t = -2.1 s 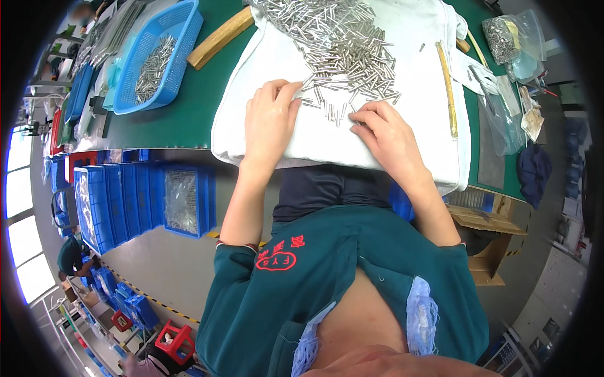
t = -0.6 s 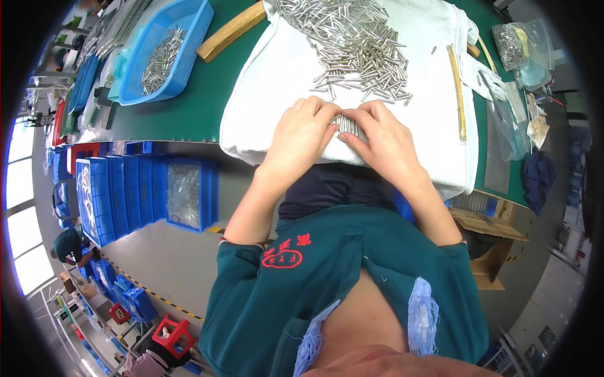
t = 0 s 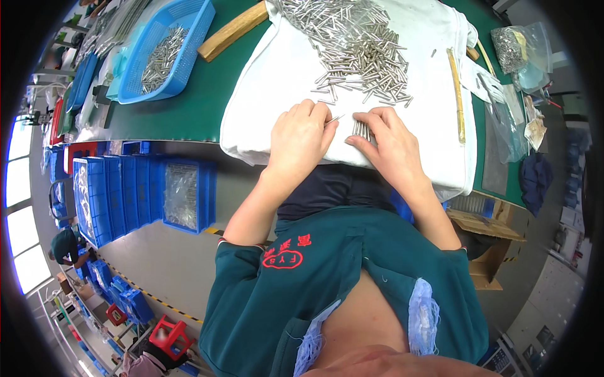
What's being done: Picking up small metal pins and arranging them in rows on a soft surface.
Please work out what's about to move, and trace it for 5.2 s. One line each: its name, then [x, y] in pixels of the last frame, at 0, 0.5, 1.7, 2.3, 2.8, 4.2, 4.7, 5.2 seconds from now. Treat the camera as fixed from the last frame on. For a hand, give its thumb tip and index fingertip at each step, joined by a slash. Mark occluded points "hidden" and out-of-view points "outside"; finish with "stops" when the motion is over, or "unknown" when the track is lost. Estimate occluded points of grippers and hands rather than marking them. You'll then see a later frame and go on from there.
row of small metal pins: [362, 131] [348, 128] [346, 132] [342, 130] [340, 128] [335, 125] [300, 128] [300, 128]
left hand: [330, 122]/[325, 117] [332, 125]/[328, 120] [322, 121]/[318, 113] [318, 105]/[320, 98] [333, 100]/[334, 95] [325, 137]/[337, 111] [317, 117]/[314, 98] [373, 115]/[374, 95]
right hand: [352, 140]/[360, 119] [343, 139]/[349, 116] [340, 141]/[339, 123] [337, 142]/[340, 124] [337, 140]/[343, 120] [339, 138]/[345, 117] [349, 128]/[354, 111] [387, 122]/[393, 106]

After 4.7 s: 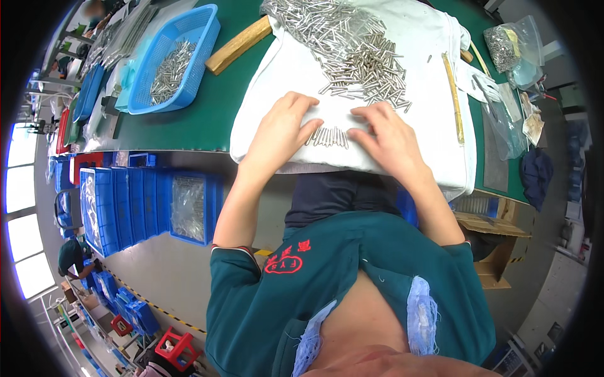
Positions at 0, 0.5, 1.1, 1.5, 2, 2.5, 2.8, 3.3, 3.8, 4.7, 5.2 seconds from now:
small bunch of metal pins: hidden hidden hidden [401, 149] [385, 148] [368, 147] [389, 126] [389, 127] [389, 137] hidden hidden
left hand: [321, 126]/[318, 108] [374, 122]/[374, 103] [371, 139]/[375, 131] [367, 135]/[369, 126] [369, 149]/[367, 143] [325, 118]/[327, 109] [347, 118]/[349, 111] [368, 108]/[371, 104] [371, 115]/[374, 110] [348, 136]/[358, 131] [335, 137]/[351, 129]
right hand: [352, 135]/[356, 119] [388, 128]/[393, 112] [406, 144]/[405, 137] [395, 153]/[398, 147] [384, 156]/[387, 143] [362, 154]/[363, 136] [381, 132]/[383, 122] [385, 134]/[384, 126] [377, 144]/[385, 131] [353, 144]/[364, 127] [344, 138]/[357, 132]

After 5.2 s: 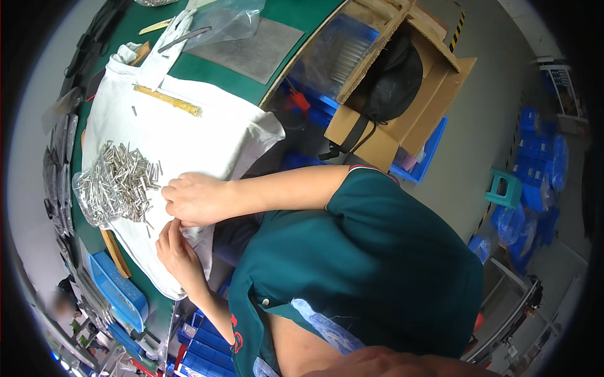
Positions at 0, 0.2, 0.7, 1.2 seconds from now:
left hand: [179, 233]/[175, 217] [167, 246]/[161, 229] [190, 272]/[186, 263] [187, 282]/[180, 274]
right hand: [184, 222]/[182, 208] [186, 220]/[175, 199] [341, 113]/[338, 108] [370, 151]/[370, 146]

